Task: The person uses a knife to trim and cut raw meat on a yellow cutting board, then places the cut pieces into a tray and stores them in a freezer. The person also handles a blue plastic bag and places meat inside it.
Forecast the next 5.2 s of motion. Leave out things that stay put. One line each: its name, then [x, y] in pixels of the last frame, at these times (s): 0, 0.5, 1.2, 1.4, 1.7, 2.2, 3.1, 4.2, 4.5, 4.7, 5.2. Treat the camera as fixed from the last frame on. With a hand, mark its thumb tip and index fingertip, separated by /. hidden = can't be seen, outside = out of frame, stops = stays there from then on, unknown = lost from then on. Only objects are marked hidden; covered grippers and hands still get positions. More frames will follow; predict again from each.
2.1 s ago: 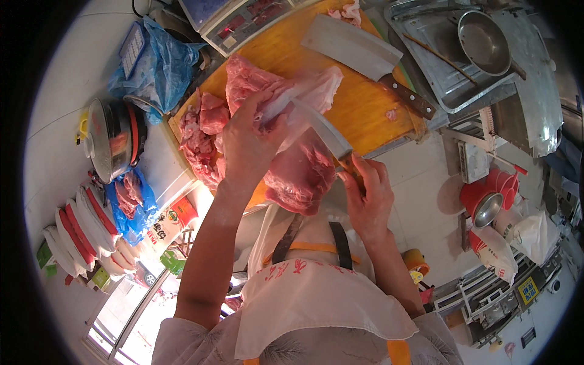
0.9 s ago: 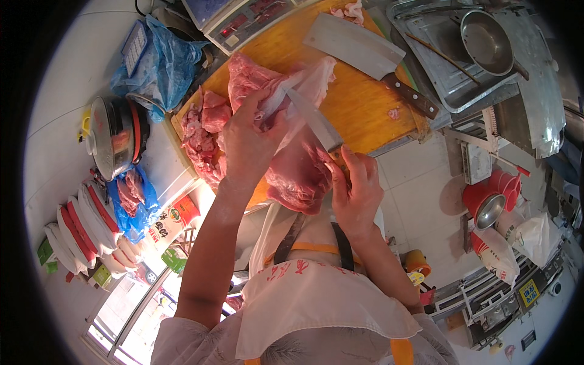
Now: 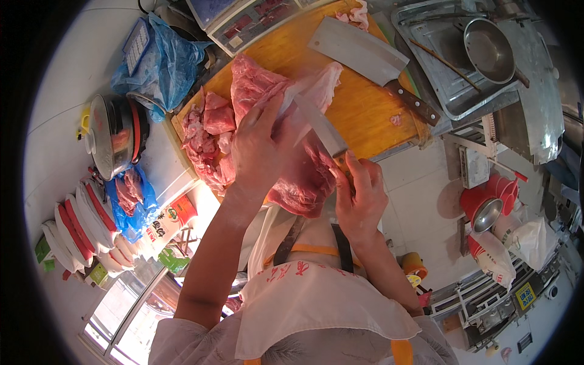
pointed knife with wooden handle: [330, 140] [332, 137] [311, 152] [307, 155] [306, 164] [316, 161] [329, 166] [353, 168] [443, 166] [430, 181] [438, 161]
large cut of raw meat: [291, 131] [294, 131] [274, 147] [269, 153] [268, 155] [270, 152] [269, 153] [274, 159] [272, 160] [269, 161] [299, 147]
left hand: [290, 121]/[281, 96] [293, 120]/[285, 95] [275, 134]/[268, 109] [273, 138]/[263, 112] [270, 146]/[259, 120] [277, 146]/[265, 120] [277, 148]/[266, 124] [280, 155]/[268, 132] [275, 157]/[264, 134] [273, 160]/[265, 139] [329, 112]/[325, 104]
right hand: [338, 175]/[349, 154] [337, 174]/[350, 152] [315, 186]/[326, 166] [312, 189]/[320, 173] [315, 198]/[322, 185] [322, 194]/[332, 178] [334, 197]/[346, 186] [355, 203]/[367, 188] [423, 194]/[442, 187] [417, 214]/[440, 201] [428, 197]/[443, 184]

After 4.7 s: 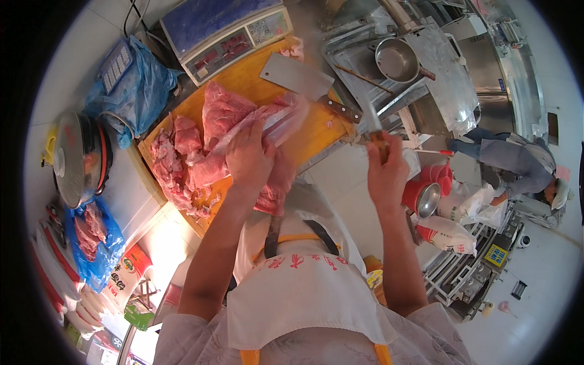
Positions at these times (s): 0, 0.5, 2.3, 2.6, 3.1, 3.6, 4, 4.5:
pointed knife with wooden handle: [374, 124] [375, 120] [330, 99] [326, 108] [316, 119] [307, 118] [303, 118] [296, 121]
large cut of raw meat: [265, 138] [282, 130] [296, 116] [295, 117] [295, 120] [292, 119] [290, 117] [286, 119]
left hand: [267, 137]/[263, 121] [302, 105]/[297, 101] [291, 86]/[291, 88] [290, 88]/[288, 90] [288, 86]/[289, 92] [277, 91]/[280, 95] [266, 90]/[270, 98] [258, 98]/[262, 98]
right hand: [373, 145]/[383, 135] [376, 143]/[383, 135] [343, 103]/[336, 116] [340, 115]/[331, 129] [327, 129]/[322, 143] [319, 132]/[316, 139] [315, 133]/[312, 142] [309, 136]/[305, 144]

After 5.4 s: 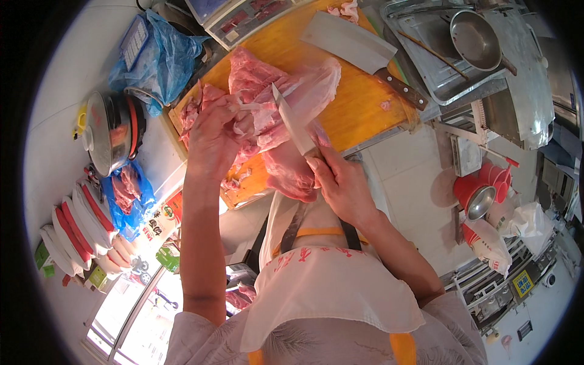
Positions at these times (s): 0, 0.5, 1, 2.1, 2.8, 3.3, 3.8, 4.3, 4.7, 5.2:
pointed knife with wooden handle: [299, 136] [287, 130] [283, 140] [375, 140] [400, 132] [367, 141] [356, 144] [351, 149] [350, 146] [344, 139]
large cut of raw meat: [284, 121] [276, 122] [269, 123] [291, 125] [317, 114] [312, 112] stops
left hand: [232, 107]/[235, 106] [219, 113]/[219, 117] [209, 127]/[215, 115] [313, 104]/[307, 99] [340, 96]/[335, 91] [312, 112]/[307, 108] [308, 111]/[303, 107] [305, 112]/[301, 108] [301, 110]/[298, 105] [304, 107]/[301, 102]
right hand: [314, 158]/[315, 156] [301, 156]/[307, 158] [301, 161]/[300, 156] [383, 162]/[370, 163] [408, 156]/[396, 159] [379, 166]/[385, 153] [364, 171]/[376, 156] [360, 175]/[372, 160] [358, 173]/[369, 157] [351, 166]/[362, 150]

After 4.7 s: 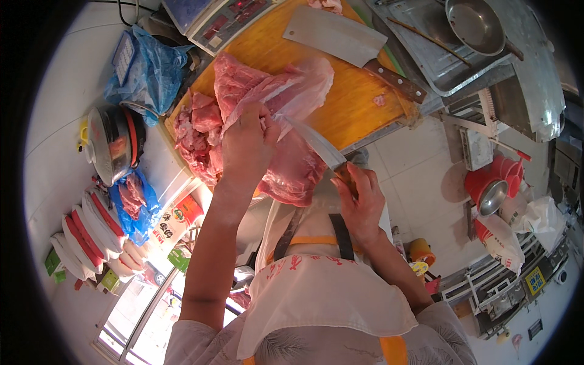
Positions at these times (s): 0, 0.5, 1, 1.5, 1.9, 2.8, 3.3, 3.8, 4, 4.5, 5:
pointed knife with wooden handle: [328, 153] [322, 147] [319, 148] [320, 144] [338, 128] [374, 128] [308, 145] [311, 145] [306, 146] stops
large cut of raw meat: [280, 122] [279, 122] [278, 122] [281, 122] [284, 124] [286, 123] [278, 123] [268, 122] [265, 125] [268, 121] [267, 119]
left hand: [270, 121]/[266, 116] [271, 118]/[268, 112] [274, 119]/[269, 112] [275, 119]/[271, 112] [279, 121]/[274, 115] [292, 112]/[285, 107] [261, 130]/[261, 129] [226, 158]/[228, 156] [258, 146]/[249, 139] [257, 140]/[253, 142] [248, 138]/[245, 144]
right hand: [339, 182]/[349, 165] [332, 175]/[342, 158] [328, 177]/[339, 159] [326, 170]/[338, 155] [338, 155]/[354, 142] [380, 161]/[387, 147] [334, 162]/[324, 162] [340, 160]/[325, 165] [332, 159]/[320, 166] [331, 155]/[320, 163] [327, 156]/[323, 171]

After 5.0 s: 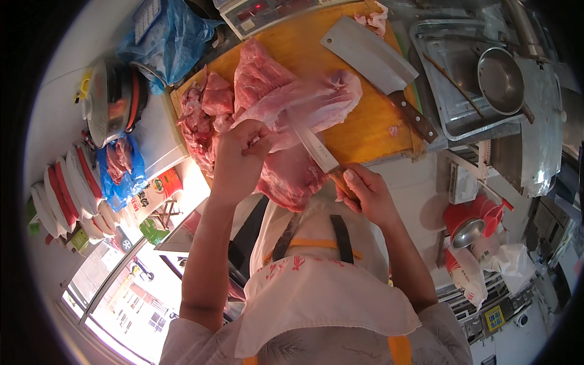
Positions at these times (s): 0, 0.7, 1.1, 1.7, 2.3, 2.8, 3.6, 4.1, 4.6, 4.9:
pointed knife with wooden handle: [322, 157] [316, 175] [355, 157] [399, 157] [399, 146] [401, 145] [339, 131] [306, 148] [252, 181] [247, 168]
large cut of raw meat: [289, 119] [278, 123] [265, 130] [288, 128] [288, 128] [288, 128] [263, 136] [259, 140] [257, 137] [262, 133]
small scrap of meat membrane: hidden hidden hidden [293, 42] [306, 26] [315, 45] [310, 54] stops
left hand: [271, 137]/[267, 143] [208, 140]/[208, 158] [197, 139]/[202, 150] [290, 37]/[293, 33] [315, 27]/[315, 14] [289, 30]/[303, 18] [231, 152]/[226, 145] [225, 155]/[220, 146] [220, 154]/[215, 157] [223, 150]/[215, 154]
right hand: [345, 173]/[337, 185] [343, 189]/[332, 194] [370, 185]/[358, 181] [409, 187]/[392, 182] [409, 174]/[393, 169] [407, 171]/[398, 164] [349, 163]/[349, 156] [318, 177]/[316, 169] [266, 202]/[262, 202] [244, 197]/[248, 194]

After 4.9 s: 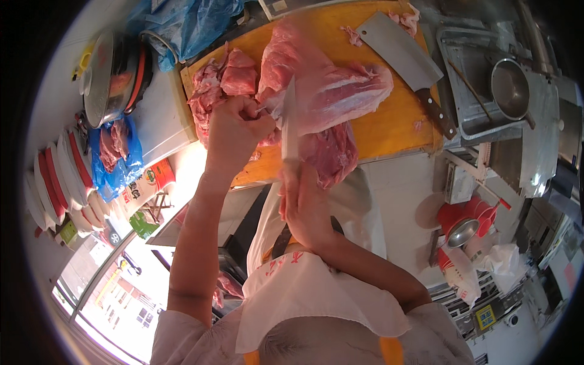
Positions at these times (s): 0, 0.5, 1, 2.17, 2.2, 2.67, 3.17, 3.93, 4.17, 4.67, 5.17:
pointed knife with wooden handle: [290, 144] [281, 138] [279, 146] [271, 148] [271, 148] [277, 158] [264, 159] [276, 170] [283, 177] [286, 179] [268, 164]
large cut of raw meat: [314, 105] [307, 112] [307, 116] [292, 109] [292, 109] [289, 111] [275, 115] [275, 112] [276, 112] [277, 112] [275, 117]
left hand: [266, 118]/[256, 123] [263, 121]/[256, 123] [259, 119]/[256, 122] [234, 139]/[233, 145] [234, 139]/[233, 146] [227, 150]/[229, 153] [225, 166]/[226, 170] [218, 152]/[225, 150] [234, 145]/[233, 146] [227, 126]/[216, 129] [237, 120]/[222, 119]
right hand: [285, 178]/[288, 175] [275, 173]/[285, 168] [275, 174]/[286, 170] [283, 176]/[294, 176] [283, 177]/[294, 176] [295, 171]/[306, 170] [279, 169]/[295, 170] [296, 184]/[312, 188] [302, 192]/[316, 194] [312, 205]/[318, 184] [291, 190]/[297, 168]

